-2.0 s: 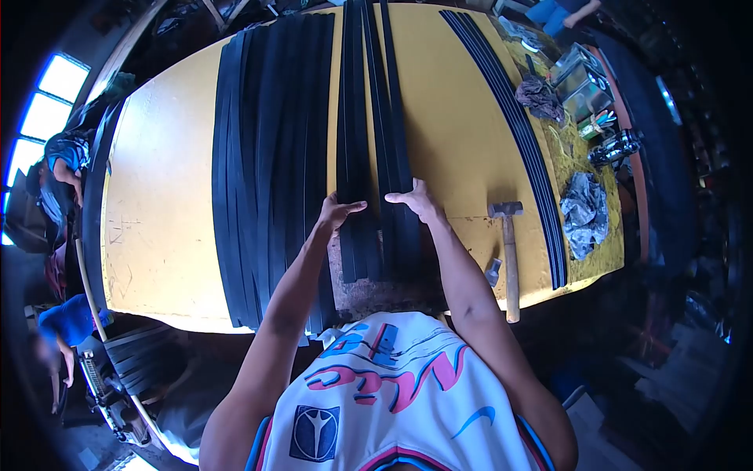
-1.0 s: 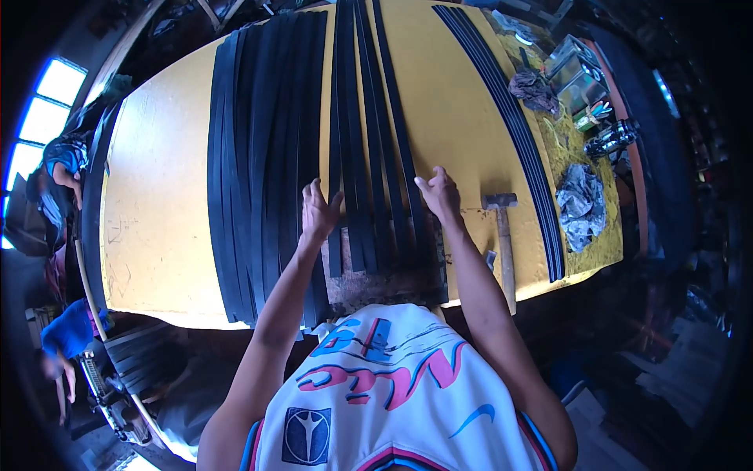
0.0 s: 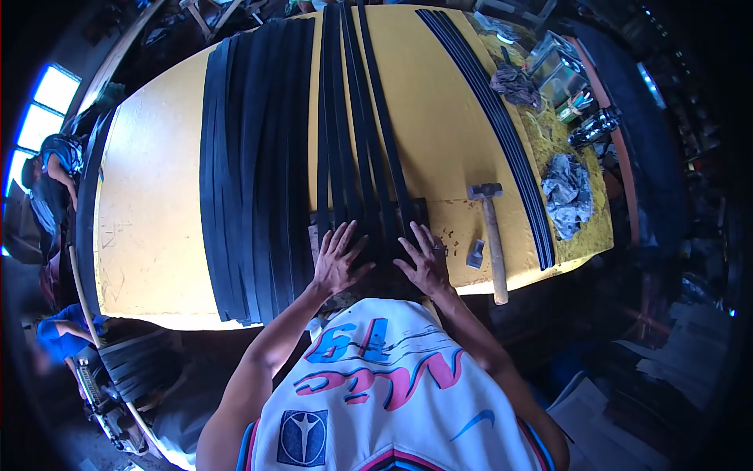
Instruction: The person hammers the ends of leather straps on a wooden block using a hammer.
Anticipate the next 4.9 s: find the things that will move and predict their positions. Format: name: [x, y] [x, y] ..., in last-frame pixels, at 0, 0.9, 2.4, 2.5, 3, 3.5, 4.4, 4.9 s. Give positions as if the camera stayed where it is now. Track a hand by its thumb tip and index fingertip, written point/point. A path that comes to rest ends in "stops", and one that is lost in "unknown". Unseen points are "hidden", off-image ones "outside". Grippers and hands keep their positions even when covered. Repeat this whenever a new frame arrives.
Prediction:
small metal punch: [475, 253] [475, 253] [369, 275] [343, 280] [363, 298] [364, 306] [358, 313] [355, 318]
left hand: [372, 266]/[366, 237] [286, 288]/[277, 276] [365, 286]/[375, 287] [347, 287]/[345, 286] [353, 312]/[360, 305] [352, 329]/[356, 319] [341, 341]/[349, 331] [337, 338]/[351, 320]
right hand: [398, 262]/[403, 239] [415, 293]/[416, 289] [474, 227]/[485, 211] [470, 227]/[479, 215] [470, 227]/[478, 216] [470, 229]/[475, 219] [477, 230]/[480, 223] [484, 230]/[487, 225]

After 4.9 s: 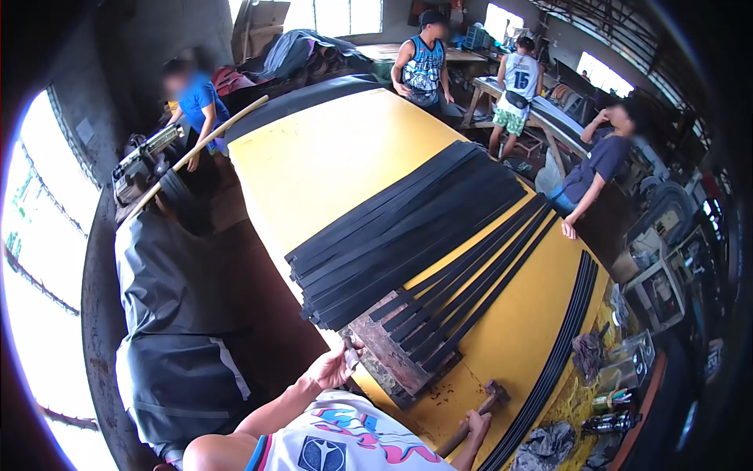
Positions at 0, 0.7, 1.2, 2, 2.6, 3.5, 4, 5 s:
wooden-handled hammer: [481, 410] [463, 427] [374, 363] [370, 359] [370, 359] [367, 358] [366, 303] [380, 364]
small metal punch: [351, 356] [350, 322] [382, 288] [385, 307] [383, 307] [380, 311] [371, 310] [367, 337]
left hand: [340, 342]/[358, 345] [336, 309]/[347, 313] [380, 296]/[382, 298] [380, 316]/[384, 313] [378, 317]/[382, 314] [374, 318]/[382, 314] [368, 320]/[380, 314] [364, 345]/[369, 345]
right hand: [470, 413]/[475, 413] [454, 431]/[453, 426] [364, 370]/[358, 385] [361, 361]/[356, 379] [360, 360]/[356, 380] [358, 362]/[358, 379] [354, 298]/[358, 309] [366, 364]/[369, 382]

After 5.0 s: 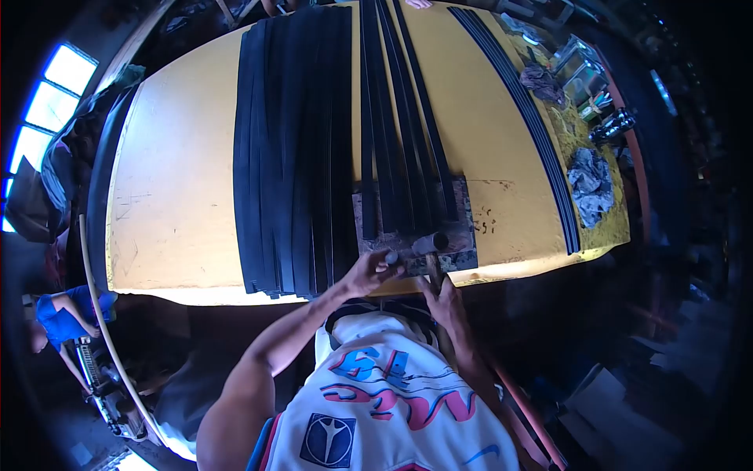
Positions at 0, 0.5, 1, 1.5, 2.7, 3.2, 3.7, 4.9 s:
wooden-handled hammer: [434, 268] [434, 270] [433, 271] [423, 277] [379, 278] [439, 264] [439, 267] [562, 299]
small metal punch: [391, 259] [365, 222] [368, 223] [370, 223] [358, 236] [376, 248] [385, 212] [388, 228]
left hand: [399, 270]/[401, 264] [374, 235]/[373, 229] [375, 238]/[375, 230] [374, 238]/[376, 230] [360, 242]/[368, 227] [387, 259]/[390, 253] [394, 225]/[391, 220] [390, 241]/[391, 223]
right hand: [421, 280]/[436, 286] [422, 279]/[440, 290] [422, 280]/[437, 288] [413, 294]/[425, 301] [371, 287]/[390, 279] [431, 278]/[444, 283] [433, 279]/[446, 282] [481, 281]/[465, 270]

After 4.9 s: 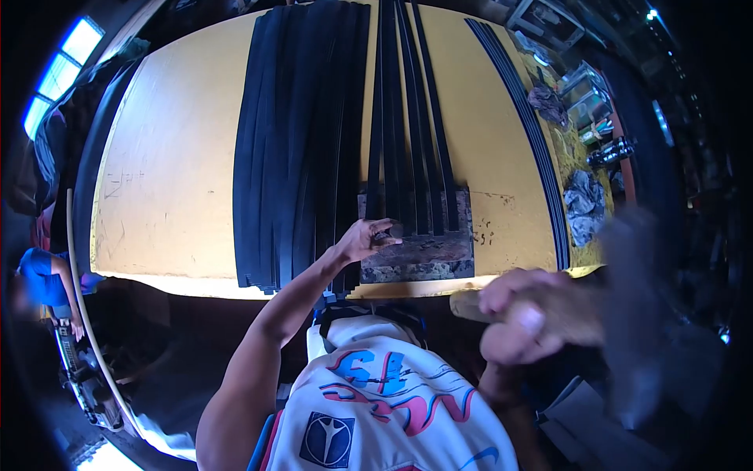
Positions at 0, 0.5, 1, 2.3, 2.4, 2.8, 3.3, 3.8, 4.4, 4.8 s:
wooden-handled hammer: [582, 313] [445, 279] [448, 276] [445, 274] [445, 274] [455, 269] [441, 276] [456, 274] [456, 276] [599, 305]
small metal punch: [394, 232] [403, 248] [408, 218] [409, 220] [409, 220] [411, 233] [407, 241] [427, 215] [427, 220] [427, 231]
left hand: [395, 245]/[397, 228] [410, 246]/[407, 247] [415, 230]/[412, 226] [414, 231]/[412, 226] [415, 232]/[412, 225] [414, 245]/[413, 228] [412, 247]/[413, 232] [436, 225]/[431, 221] [431, 233]/[429, 224] [429, 244]/[433, 227]
right hand: [516, 294]/[497, 283] [436, 291]/[445, 301] [441, 288]/[451, 293] [439, 286]/[451, 290] [439, 286]/[451, 290] [445, 281]/[455, 288] [434, 286]/[444, 295] [451, 291]/[461, 296] [453, 294]/[461, 299] [548, 299]/[533, 292]

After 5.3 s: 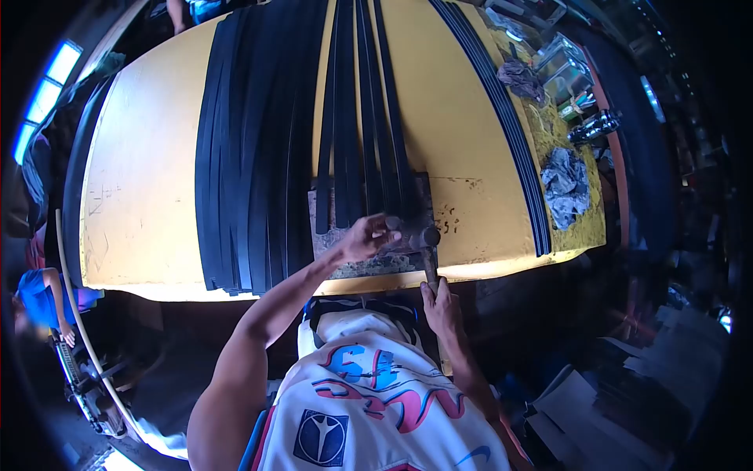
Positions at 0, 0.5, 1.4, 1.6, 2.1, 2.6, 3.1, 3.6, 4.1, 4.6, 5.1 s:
wooden-handled hammer: [431, 266] [430, 268] [442, 258] [568, 323] [442, 264] [439, 268] [439, 268] [527, 286] [485, 245] [493, 248] [486, 259]
small metal punch: [393, 226] [394, 209] [394, 220] [395, 224] [410, 212] [411, 202] [413, 205] [413, 219] [452, 230] [421, 212] [416, 211]
left hand: [399, 237]/[397, 231] [401, 220]/[399, 215] [399, 232]/[396, 218] [396, 235]/[398, 218] [417, 226]/[414, 219] [418, 214]/[412, 208] [418, 217]/[414, 209] [411, 229]/[419, 211] [461, 243]/[457, 238] [430, 222]/[426, 215] [421, 223]/[419, 213]
right hand: [424, 285]/[434, 288] [427, 286]/[437, 287] [432, 277]/[444, 273] [476, 304]/[475, 290] [437, 282]/[446, 286] [435, 286]/[448, 283] [435, 286]/[446, 284] [472, 295]/[477, 285] [479, 259]/[487, 262] [490, 261]/[494, 263] [484, 274]/[487, 281]

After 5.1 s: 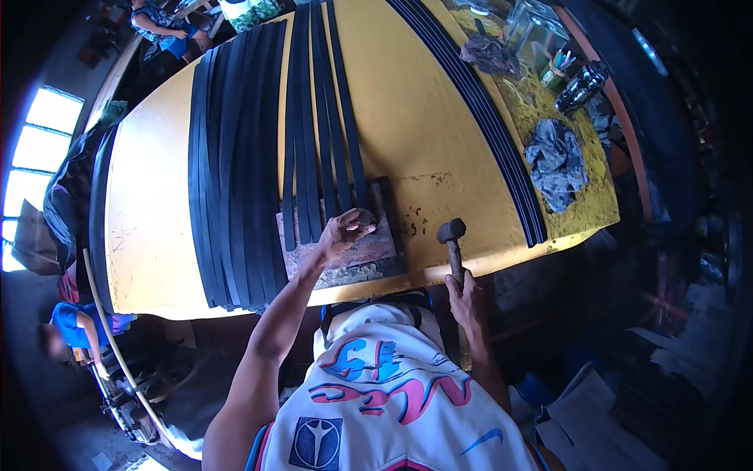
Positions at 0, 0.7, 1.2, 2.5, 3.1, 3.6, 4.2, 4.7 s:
bunch of black leather straps: [318, 115] [318, 115] [318, 115] [316, 111] [313, 105] [316, 99] [403, 146] [474, 150]
wooden-handled hammer: [455, 259] [385, 258] [467, 222] stops
small metal punch: [366, 219] [358, 236] [422, 250] [433, 229] stops
left hand: [373, 230]/[372, 220] [363, 241]/[365, 223] [428, 268]/[421, 262] [304, 181]/[293, 181] [311, 168]/[310, 165] [317, 148]/[329, 151] [340, 85]/[361, 78] [435, 27]/[443, 30]
right hand: [450, 276]/[460, 282] [383, 279]/[400, 270] [460, 238]/[475, 230] [335, 181]/[356, 163] [323, 180]/[342, 172] [320, 177]/[340, 163] [502, 309]/[506, 299] [529, 342]/[532, 330]

